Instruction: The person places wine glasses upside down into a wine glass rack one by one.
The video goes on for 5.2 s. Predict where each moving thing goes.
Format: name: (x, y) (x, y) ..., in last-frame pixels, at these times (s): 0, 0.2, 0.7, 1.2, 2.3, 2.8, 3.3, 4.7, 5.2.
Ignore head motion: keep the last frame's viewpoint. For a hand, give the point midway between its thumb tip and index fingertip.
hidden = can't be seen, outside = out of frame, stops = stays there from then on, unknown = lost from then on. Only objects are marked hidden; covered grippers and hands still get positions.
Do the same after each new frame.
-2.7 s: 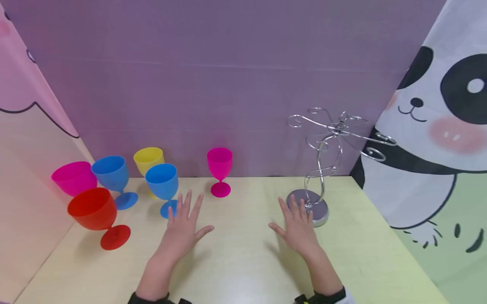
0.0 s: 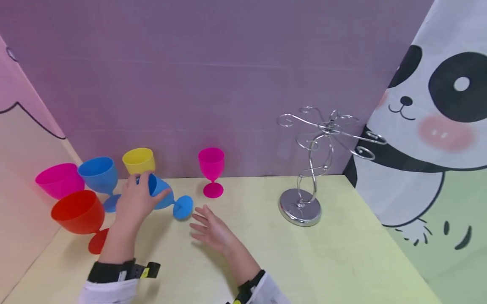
blue plastic wine glass: (161, 194) (167, 199) (181, 198) (200, 201) (210, 200) (209, 200) (212, 200) (276, 180) (305, 176)
left hand: (162, 181) (160, 186) (160, 191) (179, 193) (195, 197) (195, 197) (197, 198) (106, 180) (103, 190)
right hand: (200, 208) (199, 208) (211, 197) (221, 186) (212, 197) (211, 197) (213, 198) (277, 183) (306, 179)

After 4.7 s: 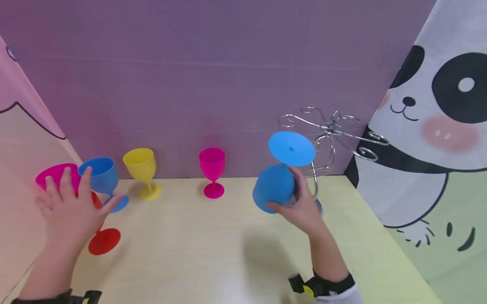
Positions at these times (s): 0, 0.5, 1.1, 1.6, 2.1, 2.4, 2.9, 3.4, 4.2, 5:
blue plastic wine glass: (278, 181) (307, 176) (320, 172) (312, 168) (302, 167) (297, 165) (294, 169) (297, 174) (306, 177) (296, 175)
left hand: (107, 181) (104, 190) (104, 196) (100, 202) stops
right hand: (279, 184) (308, 180) (323, 172) (317, 168) (306, 164) (301, 164) (297, 167) (300, 173) (306, 177) (303, 178)

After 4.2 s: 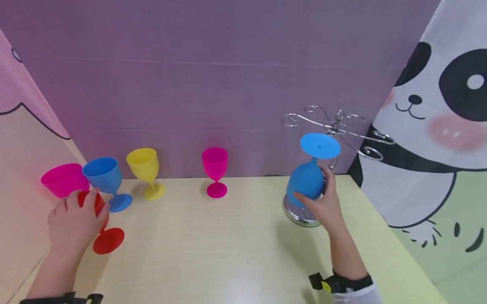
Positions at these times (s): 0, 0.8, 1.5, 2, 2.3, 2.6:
blue plastic wine glass: (309, 177) (299, 175) stops
right hand: (309, 177) (307, 178) (324, 178) (346, 173) (358, 147) (362, 112)

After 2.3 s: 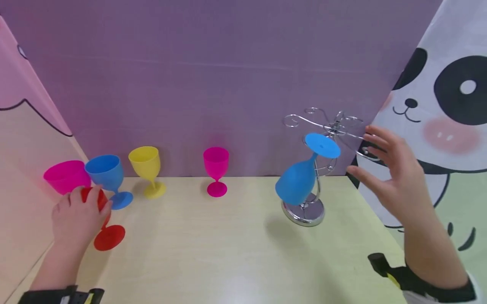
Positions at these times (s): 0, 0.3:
right hand: (357, 147) (361, 114)

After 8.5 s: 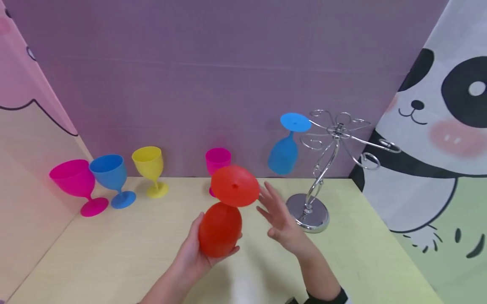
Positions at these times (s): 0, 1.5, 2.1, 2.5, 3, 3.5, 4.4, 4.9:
red plastic wine glass: (223, 222) (242, 246) (241, 245) (241, 246) (245, 238) (268, 216) (306, 185) (310, 178)
left hand: (217, 210) (245, 234) (244, 233) (244, 233) (237, 228) (192, 202) (99, 165) (94, 159)
right hand: (266, 204) (243, 242) (241, 241) (241, 243) (245, 236) (268, 214) (306, 181) (311, 174)

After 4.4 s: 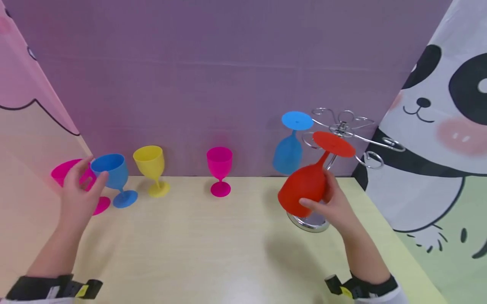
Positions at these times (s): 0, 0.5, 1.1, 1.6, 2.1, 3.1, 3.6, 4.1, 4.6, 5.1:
red plastic wine glass: (308, 184) (312, 177) (308, 170) (302, 170) (296, 171) (295, 176) (297, 176) stops
left hand: (100, 164) (95, 159) (127, 152) (145, 155) (161, 155) (168, 156) stops
right hand: (308, 181) (313, 173) (310, 166) unknown

